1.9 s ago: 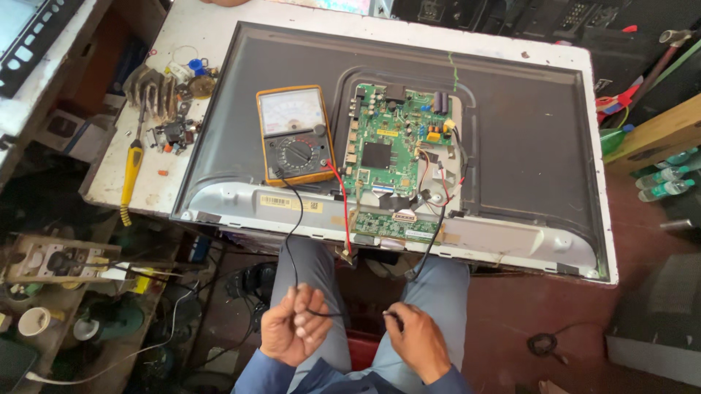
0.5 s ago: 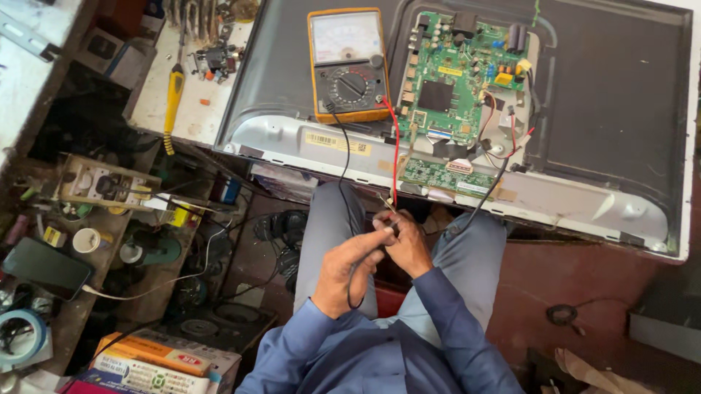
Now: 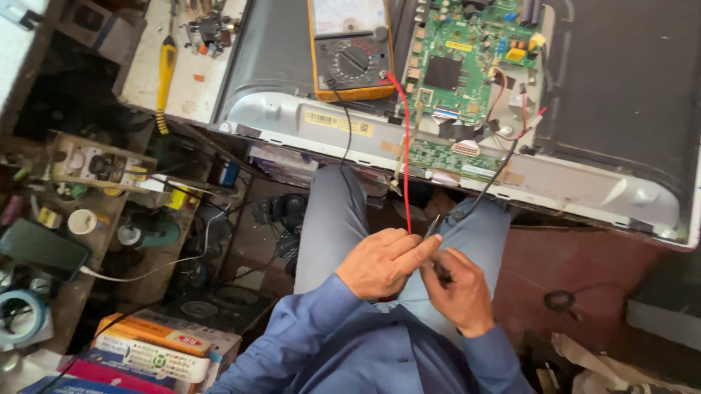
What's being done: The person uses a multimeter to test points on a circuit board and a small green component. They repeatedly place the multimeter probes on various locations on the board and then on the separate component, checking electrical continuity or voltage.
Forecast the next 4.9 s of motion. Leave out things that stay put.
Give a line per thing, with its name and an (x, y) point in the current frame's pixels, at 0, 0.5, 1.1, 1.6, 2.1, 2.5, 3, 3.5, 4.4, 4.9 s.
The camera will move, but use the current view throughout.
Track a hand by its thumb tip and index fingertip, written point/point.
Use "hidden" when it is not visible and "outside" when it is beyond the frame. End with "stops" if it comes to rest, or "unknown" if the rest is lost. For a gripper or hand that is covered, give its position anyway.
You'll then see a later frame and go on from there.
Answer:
black multimeter probe: (430, 230) (372, 222) (348, 195) (367, 186) (360, 197) (370, 206) stops
red multimeter probe: hidden (495, 251) (431, 195) (460, 182) (458, 178) (461, 181) (455, 185) (457, 185) (452, 190) (477, 198)
small green circuit board: (395, 186) (395, 186) (397, 189) (415, 190) (413, 187) (415, 190) (411, 193) stops
left hand: (413, 263)/(436, 235) (378, 244)/(381, 224) (350, 202)/(355, 181) (373, 189)/(381, 170) (371, 197)/(371, 185) (383, 204)/(383, 195) (387, 201)/(385, 197) stops
right hand: (425, 264)/(428, 257) (473, 248)/(479, 247) (409, 197)/(412, 192) (431, 190)/(438, 179) (429, 186)/(436, 176) (430, 189)/(438, 179) (424, 191)/(433, 185) (426, 192)/(435, 185) (425, 194)/(430, 191) (454, 202)/(455, 190)

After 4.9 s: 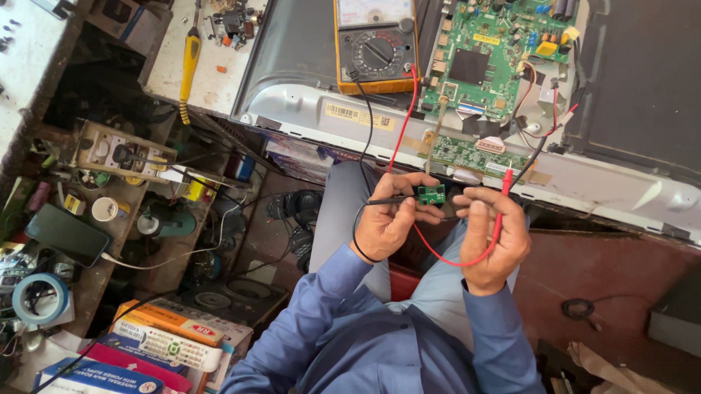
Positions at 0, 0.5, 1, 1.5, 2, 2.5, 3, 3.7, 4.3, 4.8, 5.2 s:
red multimeter probe: (503, 198) (486, 218) (457, 225) (454, 224) (456, 226) (444, 233) (434, 236) stops
right hand: (479, 201)/(479, 189) (480, 219)/(487, 198) (450, 214)/(449, 206) (446, 213)/(446, 204) (447, 215)/(445, 206) (434, 221)/(438, 212) (423, 221)/(431, 214) stops

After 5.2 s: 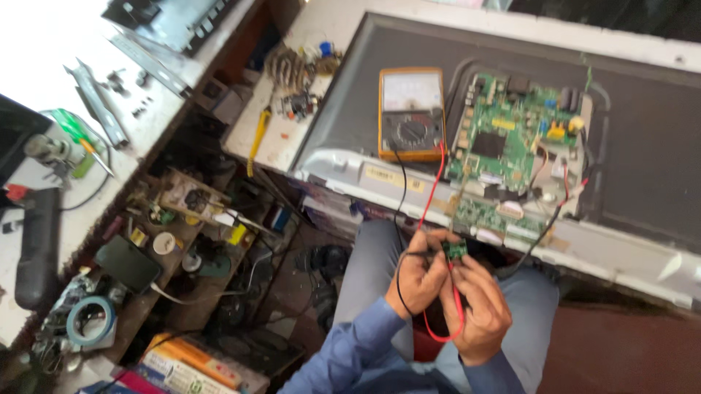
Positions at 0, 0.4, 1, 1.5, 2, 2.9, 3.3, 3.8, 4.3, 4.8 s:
black multimeter probe: (423, 254) (418, 251) (419, 252) (419, 252) (423, 253) (421, 242) (418, 232) (418, 229) (422, 241) (429, 246)
red multimeter probe: (456, 294) (454, 288) (454, 289) (452, 289) (455, 291) (497, 256) (445, 141) (431, 128) (510, 239) (469, 289)
left hand: (441, 254)/(443, 247) (437, 250)/(437, 244) (439, 254)/(445, 236) (438, 253)/(443, 240) (440, 255)/(443, 248) (439, 244)/(438, 239) (439, 235)/(435, 232) (440, 234)/(436, 231) (442, 244)/(440, 240) (450, 248)/(453, 235)
right hand: (445, 274)/(455, 269) (444, 272)/(453, 270) (444, 274)/(453, 272) (441, 274)/(451, 269) (445, 279)/(454, 272) (487, 254)/(484, 239) (419, 144)/(423, 130) (411, 130)/(408, 119) (501, 234)/(511, 221) (460, 273)/(467, 275)

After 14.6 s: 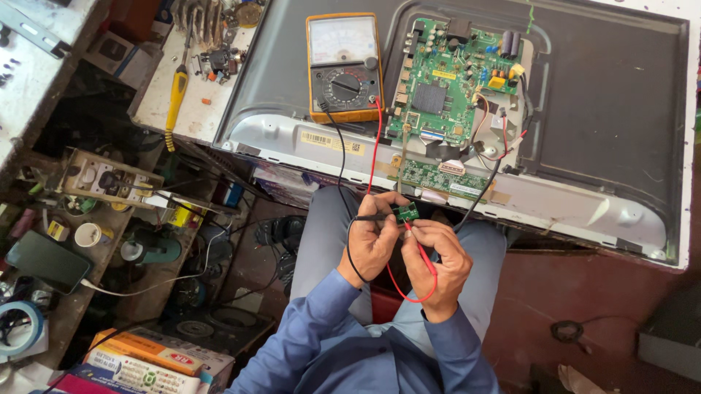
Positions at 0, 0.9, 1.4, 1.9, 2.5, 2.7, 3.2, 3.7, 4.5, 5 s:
black multimeter probe: (373, 218) (362, 221) (390, 177) (409, 159) (381, 143) (386, 136) (387, 125) stops
red multimeter probe: (422, 251) (454, 243) (464, 229) (469, 204) (476, 204) (476, 203) (483, 182) (482, 142) (476, 148) (470, 147)
small green circuit board: (406, 212) (396, 209) hidden hidden (386, 190) stops
left hand: (393, 218)/(397, 207) (385, 217)/(388, 208) (406, 177)/(411, 163) (422, 161)/(420, 144) (395, 142)/(390, 125) (398, 129)/(397, 109) (401, 120)/(397, 106) (398, 117)/(392, 105) stops
right hand: (411, 234)/(416, 234) (445, 231)/(453, 220) (455, 214)/(463, 203) (461, 191)/(470, 180) (462, 187)/(471, 178) (460, 186)/(467, 179) (472, 174)/(479, 167) (469, 134)/(469, 133) (465, 138)/(465, 138) (458, 137)/(460, 137)

